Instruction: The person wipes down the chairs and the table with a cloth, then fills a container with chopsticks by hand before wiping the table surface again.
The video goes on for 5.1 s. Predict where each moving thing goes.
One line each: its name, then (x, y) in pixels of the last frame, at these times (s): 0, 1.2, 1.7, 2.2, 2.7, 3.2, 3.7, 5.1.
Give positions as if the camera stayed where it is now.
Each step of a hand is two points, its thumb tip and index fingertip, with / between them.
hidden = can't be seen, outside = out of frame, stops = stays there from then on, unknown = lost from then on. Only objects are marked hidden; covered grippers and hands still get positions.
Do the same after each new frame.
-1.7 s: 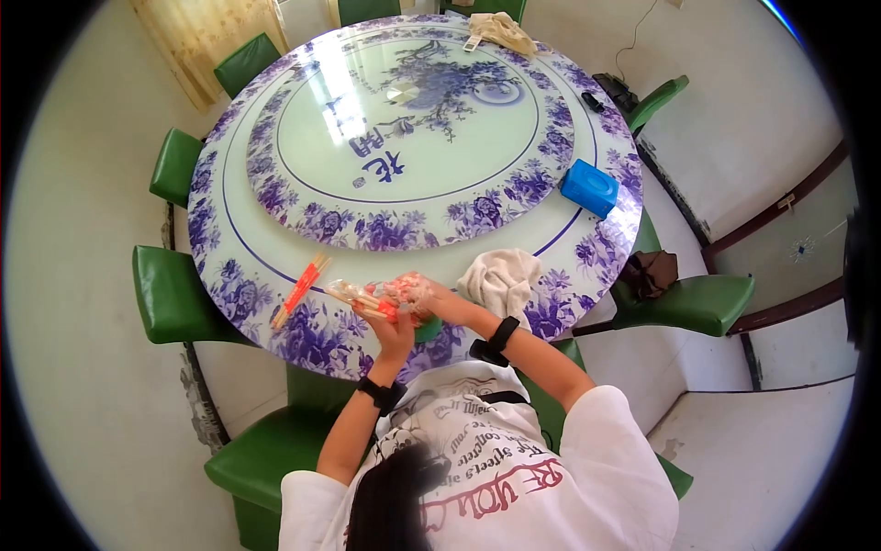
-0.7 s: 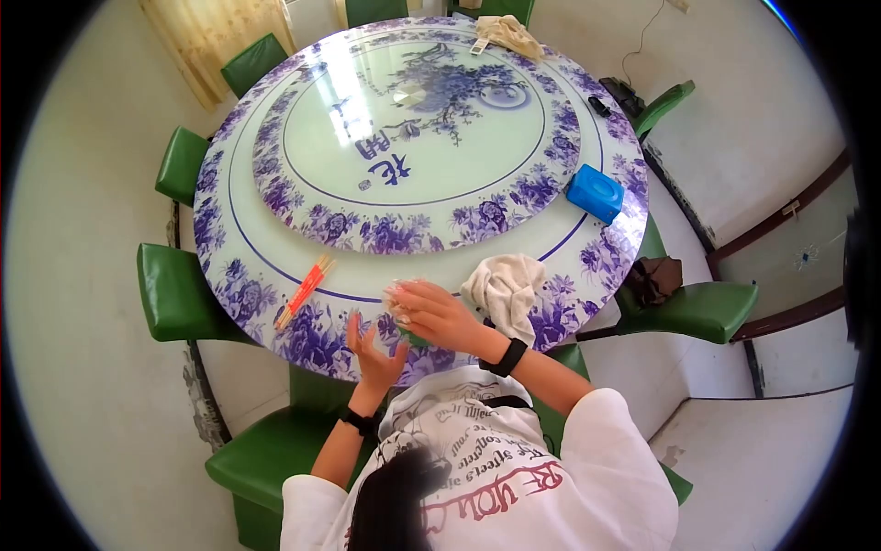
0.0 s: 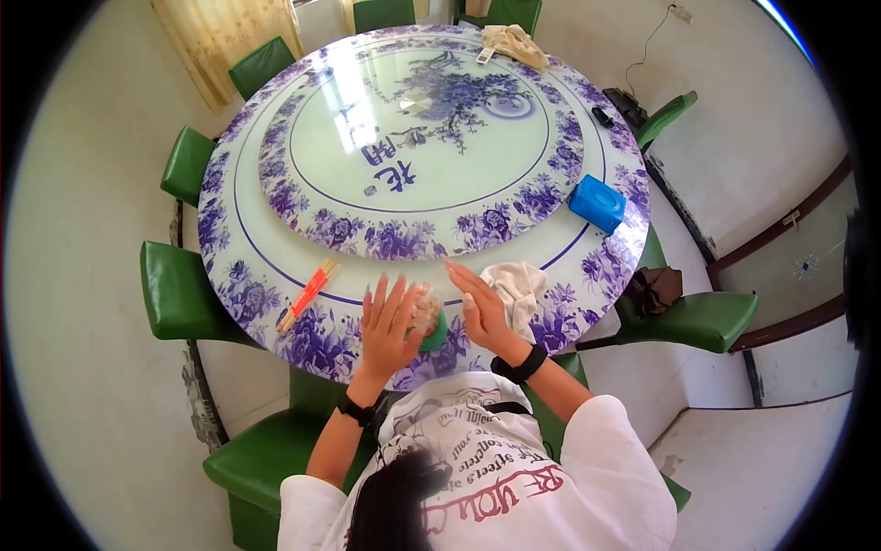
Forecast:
bundle of wrapped chopsticks: (418, 309) hidden hidden hidden hidden (396, 309) stops
chopstick pair in red wrapper: (311, 293) (311, 293) (311, 293) (316, 286) (330, 297) (356, 300) (429, 337) (384, 313)
chopstick pair in red wrapper: (306, 291) (306, 291) (306, 291) (311, 283) (320, 296) (350, 297) (405, 326) (352, 318)
left hand: (418, 323)/(408, 289) (427, 343)/(418, 307) (436, 343)/(426, 319) (315, 304)/(298, 285) (326, 325)/(317, 327) (345, 338)/(344, 333) (386, 373)/(387, 367) (351, 365)/(353, 356)
right hand: (464, 297)/(449, 273) (398, 326)/(381, 318) (397, 333)/(390, 314) (388, 334)/(405, 336) (374, 330)/(393, 333) (385, 318)/(375, 286) (438, 341)/(432, 334) (427, 338)/(421, 310)

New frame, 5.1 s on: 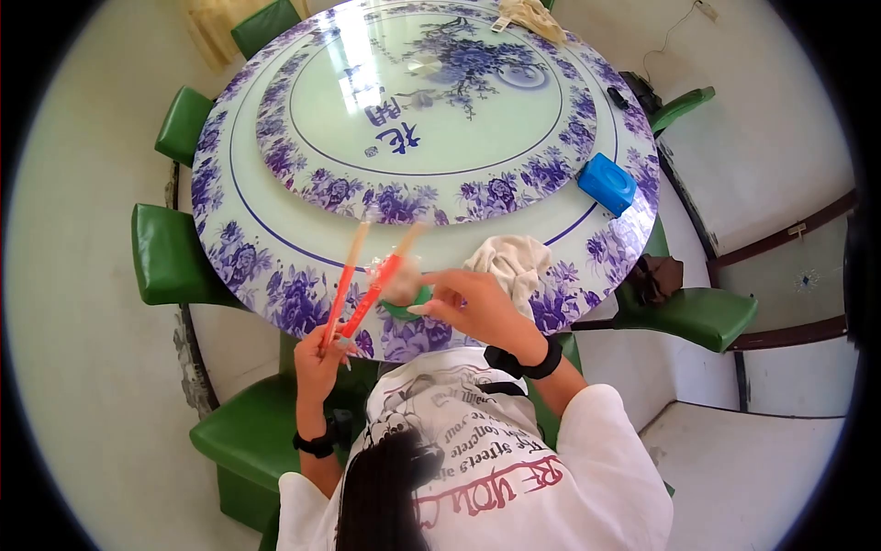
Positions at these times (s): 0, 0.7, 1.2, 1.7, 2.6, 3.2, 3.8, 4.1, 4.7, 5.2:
chopstick pair in red wrapper: (379, 282) (448, 291) hidden hidden hidden hidden hidden hidden hidden hidden
chopstick pair in red wrapper: (343, 287) (271, 265) (435, 321) hidden hidden hidden hidden hidden hidden hidden
left hand: (341, 336)/(343, 325) (289, 313)/(310, 316) (395, 349)/(401, 334) (391, 317)/(397, 285) (411, 281)/(404, 236) (426, 281)/(427, 255) (353, 273)/(355, 256) (383, 324)/(385, 283) (425, 285)/(424, 259) (415, 301)/(401, 248)
right hand: (424, 311)/(419, 280) (445, 292)/(446, 283) (444, 321)/(440, 308) (409, 301)/(405, 291) (470, 302)/(461, 283) (479, 279)/(470, 274) (372, 306)/(376, 288) (375, 300)/(375, 293) (438, 297)/(426, 261) (400, 316)/(391, 279)

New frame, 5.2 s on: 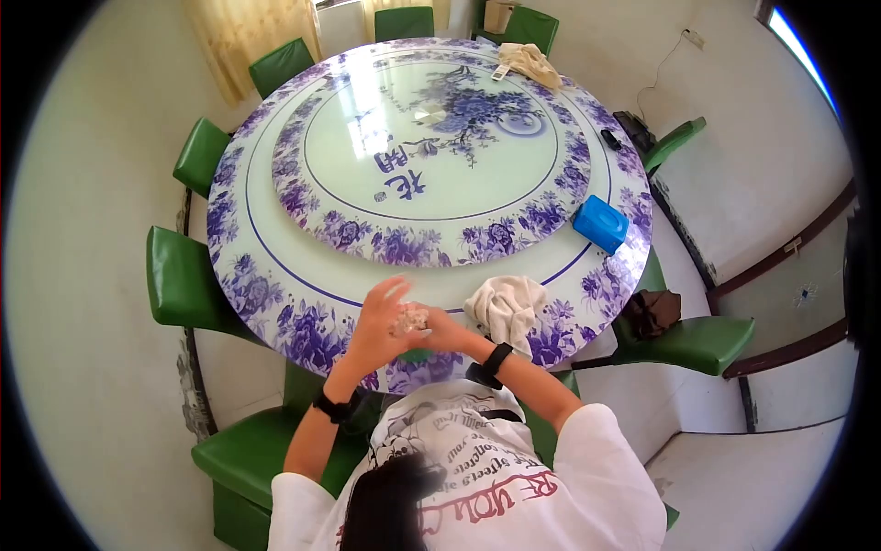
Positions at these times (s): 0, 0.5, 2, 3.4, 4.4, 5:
white cleaning cloth: (507, 307) (507, 307) (507, 307) (465, 311) (306, 266) (448, 363)
green chopstick holder: (414, 353) (414, 353) (418, 332) (432, 195) stops
bundle of wrapped chopsticks: (409, 321) (409, 326) hidden (434, 159) stops
left hand: (419, 331)/(408, 283) (409, 340)/(398, 299) (426, 323)/(426, 294) (446, 362)/(449, 328) (312, 311)/(293, 280) (441, 395)/(429, 364)
right hand: (405, 346)/(397, 314) (411, 354)/(399, 317) (407, 351)/(403, 308) (455, 357)/(462, 319) (308, 313)/(302, 283) (451, 404)/(445, 376)

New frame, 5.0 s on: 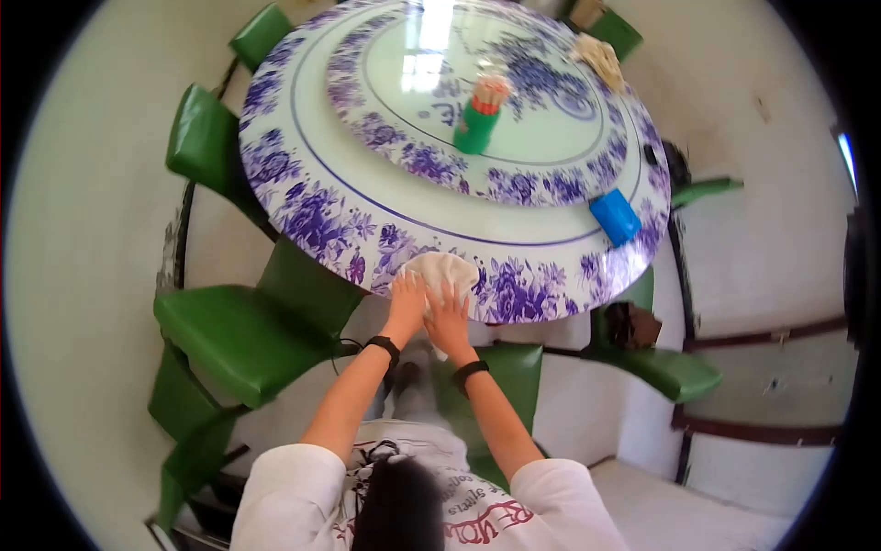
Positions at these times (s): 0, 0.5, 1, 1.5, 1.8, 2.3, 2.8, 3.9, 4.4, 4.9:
white cleaning cloth: (438, 277) (382, 265) (251, 353) (209, 351) (183, 328) (169, 316) (186, 325) (239, 142) (303, 90) (248, 115)
left hand: (418, 311)/(418, 276) (345, 335)/(342, 308) (179, 322)/(177, 309) (172, 297)/(172, 286) (171, 290)/(180, 277) (171, 290)/(185, 283) (161, 326)/(185, 310) (217, 129)/(230, 119) (273, 109)/(296, 95) (211, 117)/(223, 121)
right hand: (426, 321)/(430, 290) (387, 296)/(381, 273) (262, 371)/(265, 362) (215, 373)/(208, 352) (180, 353)/(168, 332) (161, 319)/(162, 309) (176, 322)/(184, 309) (236, 158)/(242, 147) (290, 103)/(303, 89) (235, 133)/(247, 126)

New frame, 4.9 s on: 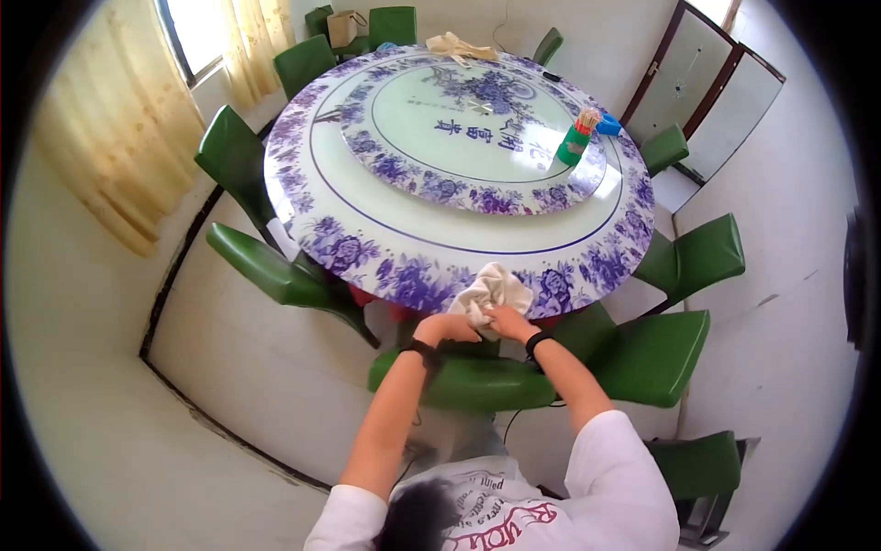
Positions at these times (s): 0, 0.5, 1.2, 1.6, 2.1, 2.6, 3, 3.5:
white cleaning cloth: (491, 293) (444, 295) (386, 218) (342, 252) (333, 182) (320, 177) (282, 188) (301, 169)
left hand: (475, 341)/(471, 333) (347, 339)/(345, 318) (259, 258)/(265, 251) (244, 266)/(261, 256) (300, 196)/(312, 186) (285, 190)/(296, 183) (247, 202)/(260, 188) (269, 193)/(285, 171)
right hand: (487, 325)/(480, 311) (434, 335)/(429, 296) (366, 229)/(376, 206) (323, 276)/(325, 258) (303, 196)/(322, 179) (294, 196)/(313, 179) (259, 200)/(277, 182) (278, 189)/(291, 171)

